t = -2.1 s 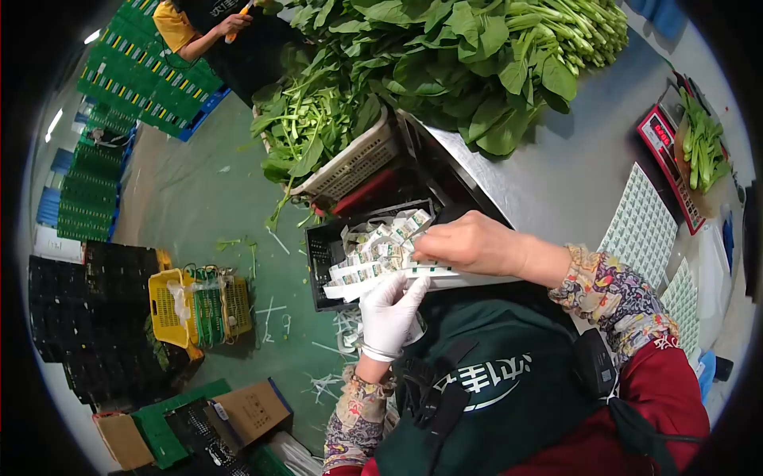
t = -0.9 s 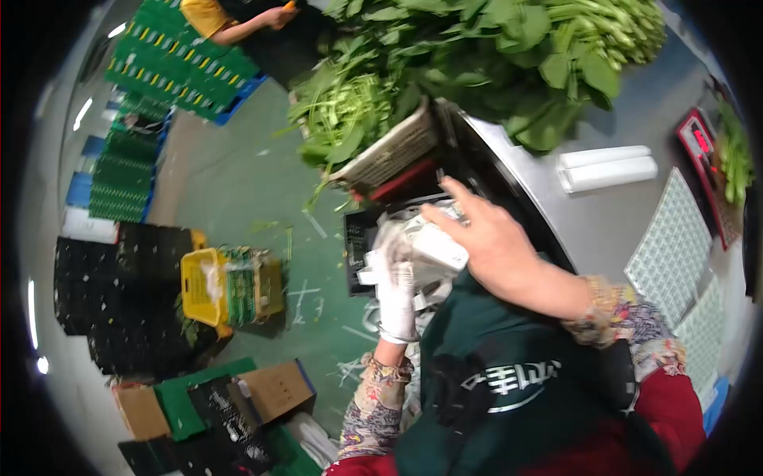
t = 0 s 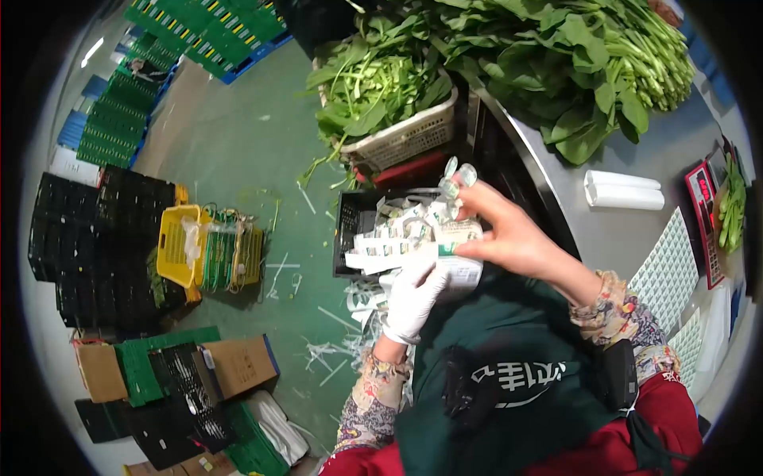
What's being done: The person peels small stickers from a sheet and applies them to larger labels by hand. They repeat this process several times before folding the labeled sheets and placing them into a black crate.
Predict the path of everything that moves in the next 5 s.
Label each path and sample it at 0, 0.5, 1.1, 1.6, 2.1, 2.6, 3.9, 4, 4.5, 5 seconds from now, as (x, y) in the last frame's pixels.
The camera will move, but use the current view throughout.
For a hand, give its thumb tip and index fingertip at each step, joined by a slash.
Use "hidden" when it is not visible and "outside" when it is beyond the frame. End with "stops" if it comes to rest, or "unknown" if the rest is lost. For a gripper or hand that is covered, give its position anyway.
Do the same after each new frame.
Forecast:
sheet of small oval stickers: (663, 271) (663, 271) (663, 271) (663, 271) (663, 271) (663, 271) (658, 283) (653, 290) (630, 268) (592, 236)
long strip of green and white product labels: (458, 256) (454, 269) (448, 270) (453, 268) (444, 283) (457, 258) (463, 267) (475, 264) (585, 266) (550, 257)
left hand: (443, 270)/(444, 258) (440, 259)/(444, 264) (427, 269)/(434, 269) (432, 249)/(437, 254) (426, 277)/(433, 272) (429, 290)/(442, 280) (452, 247)/(444, 239) (469, 241)/(459, 229) (607, 234)/(605, 211) (558, 204)/(556, 201)
right hand: (462, 251)/(448, 193) (457, 274)/(442, 226) (476, 223)/(480, 175) (455, 282)/(457, 207) (456, 269)/(462, 222) (483, 213)/(482, 204) (679, 242)/(683, 239) (675, 242)/(680, 236) (649, 239)/(651, 223) (701, 298)/(695, 291)

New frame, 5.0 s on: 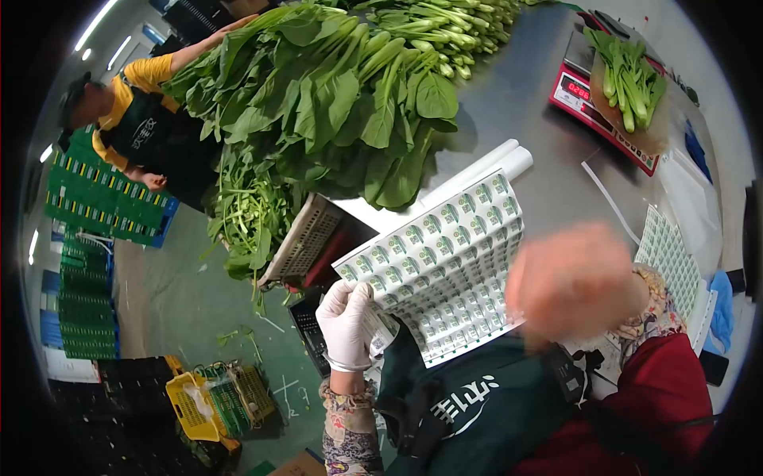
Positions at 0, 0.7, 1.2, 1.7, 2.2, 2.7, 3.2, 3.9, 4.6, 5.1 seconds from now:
sheet of small oval stickers: (444, 268) (446, 288) (445, 284) (448, 283) (456, 285) (465, 277) (475, 273) (493, 250) (492, 257) (486, 244)
long strip of green and white product labels: (381, 333) (375, 346) (375, 343) (373, 352) (380, 333) (381, 332) (385, 331) (428, 280) (365, 301) (306, 344)
left hand: (363, 286)/(364, 282) (369, 294)/(366, 262) (362, 292)/(350, 262) (366, 289)/(364, 265) (345, 286)/(355, 290) (373, 277)/(375, 259) (358, 276)/(360, 268) (413, 224)/(417, 223) (306, 265)/(309, 242) (290, 372)/(285, 340)
right hand: (533, 323)/(523, 314) (505, 203)/(494, 185) (501, 221)/(487, 203) (510, 217)/(502, 204) (515, 214)/(510, 208) (517, 211)/(509, 198) (535, 203)/(532, 203) (500, 191)/(500, 161) (477, 206)/(468, 162) (321, 329)/(291, 319)

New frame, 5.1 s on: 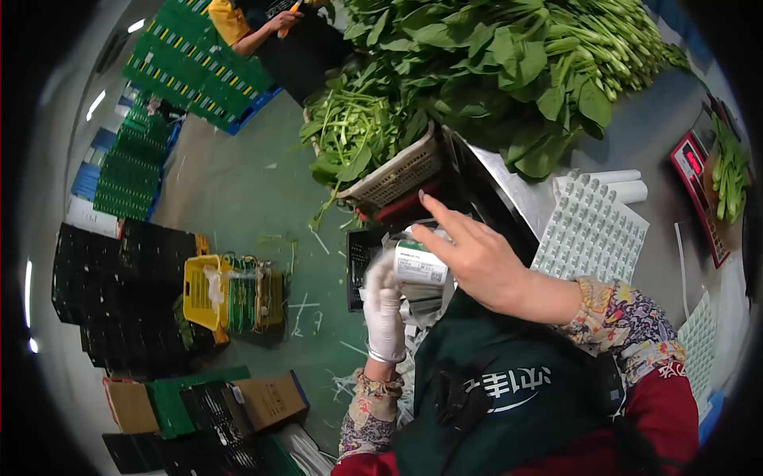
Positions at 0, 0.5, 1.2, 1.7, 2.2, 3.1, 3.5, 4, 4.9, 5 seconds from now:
sheet of small oval stickers: (589, 244) (589, 244) (589, 244) (589, 244) (589, 244) (589, 244) (585, 263) (579, 273) (587, 281) (584, 284)
long strip of green and white product labels: (420, 262) (427, 308) (428, 287) (428, 292) (428, 298) (437, 277) (454, 277) (528, 243) (537, 242) (538, 243)
left hand: (388, 285)/(386, 252) (412, 292)/(422, 296) (419, 291)/(422, 275) (413, 293)/(420, 288) (409, 291)/(426, 289) (415, 274)/(429, 273) (444, 252)/(445, 265) (549, 212)/(556, 195) (568, 198)/(574, 208) (575, 203)/(578, 212)
right hand: (447, 253)/(426, 228) (424, 298)/(402, 252) (430, 290)/(423, 228) (431, 288)/(432, 238) (431, 296)/(440, 285) (495, 248)/(500, 246) (582, 186)/(590, 176) (577, 210)/(580, 204) (599, 215)/(608, 211) (593, 220)/(602, 215)

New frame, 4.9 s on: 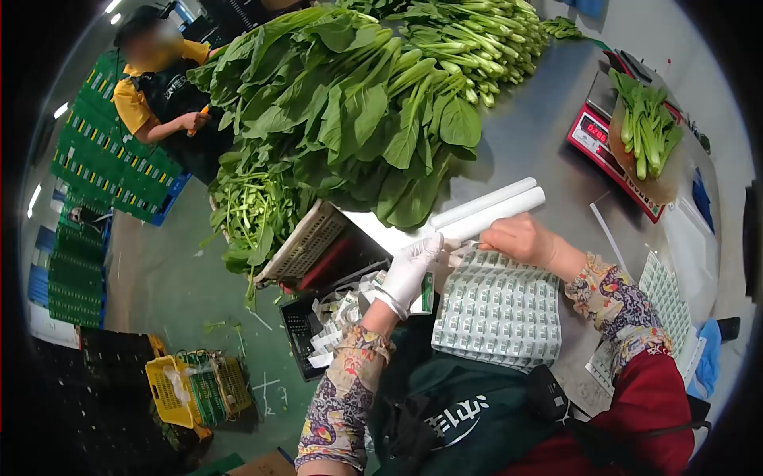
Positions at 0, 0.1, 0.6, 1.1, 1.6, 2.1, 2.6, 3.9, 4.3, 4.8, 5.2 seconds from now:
sheet of small oval stickers: (498, 307) (496, 310) (494, 300) (492, 280) stops
long strip of green and white product labels: (422, 295) (424, 296) (412, 290) (319, 357) (333, 392) (332, 372) (321, 358) (330, 363) (334, 372) (330, 370) (345, 354)
left hand: (443, 242)/(456, 247) (452, 244)/(461, 249) (413, 229)/(418, 221) (297, 356)/(302, 336) (316, 376)/(325, 372) (317, 370)/(330, 365) (321, 373)/(332, 363) (323, 370)/(332, 362) (311, 363)/(322, 356) (313, 366)/(329, 357) (325, 357)/(341, 352)
right hand: (481, 248)/(490, 241) (476, 255)/(484, 247) (488, 248)/(484, 223) (329, 339)/(287, 329) (320, 387)/(294, 353) (323, 373)/(306, 317) (313, 342)/(303, 286) (324, 336)/(323, 316) (336, 374)/(330, 338) (330, 368)/(343, 373) (386, 318)/(392, 309)

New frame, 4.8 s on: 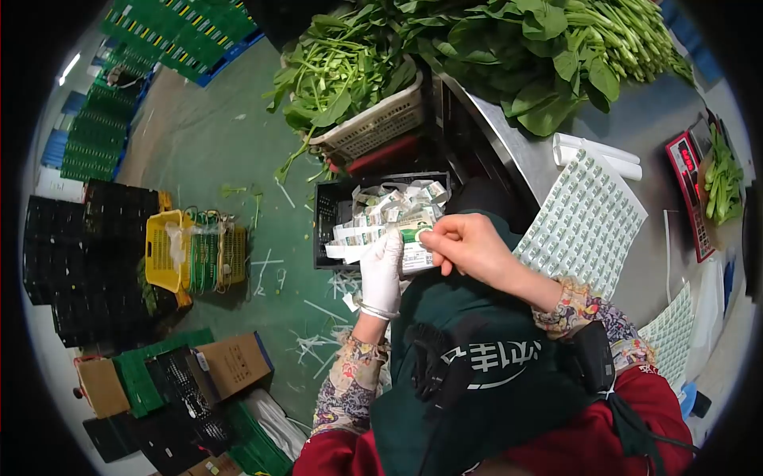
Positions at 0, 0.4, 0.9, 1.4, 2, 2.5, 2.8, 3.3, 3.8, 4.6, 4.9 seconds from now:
sheet of small oval stickers: (582, 226) (582, 226) (575, 230) (545, 203) (558, 211) (592, 232) (579, 228) (586, 235) (600, 223) (586, 218) (586, 218)
long strip of green and white product labels: (415, 244) (426, 235) (487, 236) (469, 242) (477, 282) (544, 217) (549, 197) (563, 199) (523, 192) (418, 259) (428, 222)
left hand: (395, 233)/(413, 230) (404, 230)/(419, 232) (509, 204)/(502, 146) (483, 164)/(485, 153) (477, 197)/(469, 180) (563, 161)/(561, 160) (565, 155)/(563, 156) (582, 161)/(577, 166) (506, 121)/(502, 108) (396, 236)/(412, 241) (417, 245)/(422, 223)
right hand: (425, 239)/(431, 251) (510, 204)/(512, 199) (596, 174)/(597, 172) (625, 167)/(627, 133) (668, 216)/(662, 198) (669, 207)/(663, 227) (663, 197)/(657, 197) (642, 198)/(641, 191) (614, 206)/(623, 148) (429, 255)/(409, 197) (427, 231)/(437, 156)

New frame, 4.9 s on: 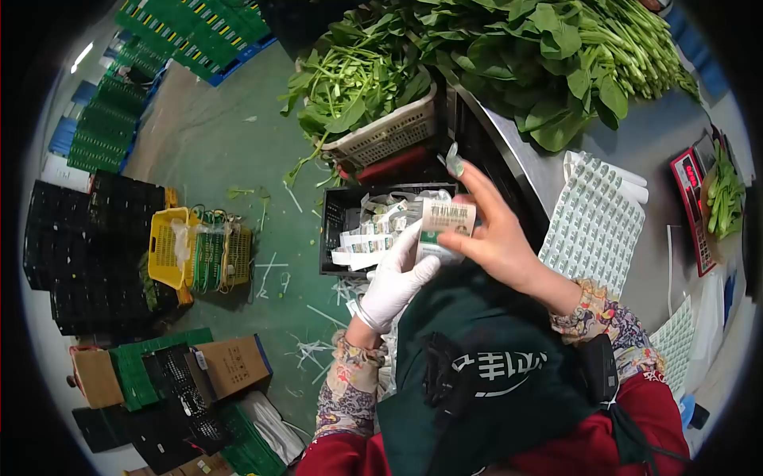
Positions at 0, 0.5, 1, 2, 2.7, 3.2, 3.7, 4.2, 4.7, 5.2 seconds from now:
sheet of small oval stickers: (593, 232) (593, 232) (593, 232) (593, 232) (593, 232) (601, 246) (597, 260) (592, 245) (596, 235) (596, 235)
long strip of green and white product labels: (446, 231) (438, 254) (432, 260) (449, 235) (447, 234) (535, 219) (558, 215) (494, 203) (472, 231) (431, 265)
left hand: (435, 252)/(439, 232) (428, 239)/(432, 240) (417, 236)/(428, 234) (422, 252)/(432, 253) (424, 229)/(432, 234) (551, 190)/(544, 156) (583, 184)/(577, 187) (575, 170)/(563, 166) (410, 186)/(432, 165) (413, 243)/(426, 249)
right hand: (445, 239)/(457, 167) (445, 261)/(441, 194) (438, 269)/(438, 219) (473, 196)/(484, 178) (591, 163)/(598, 146) (588, 172)/(596, 170) (598, 183)/(601, 179) (626, 159)/(622, 149) (500, 233)/(471, 192) (455, 254)/(435, 199)

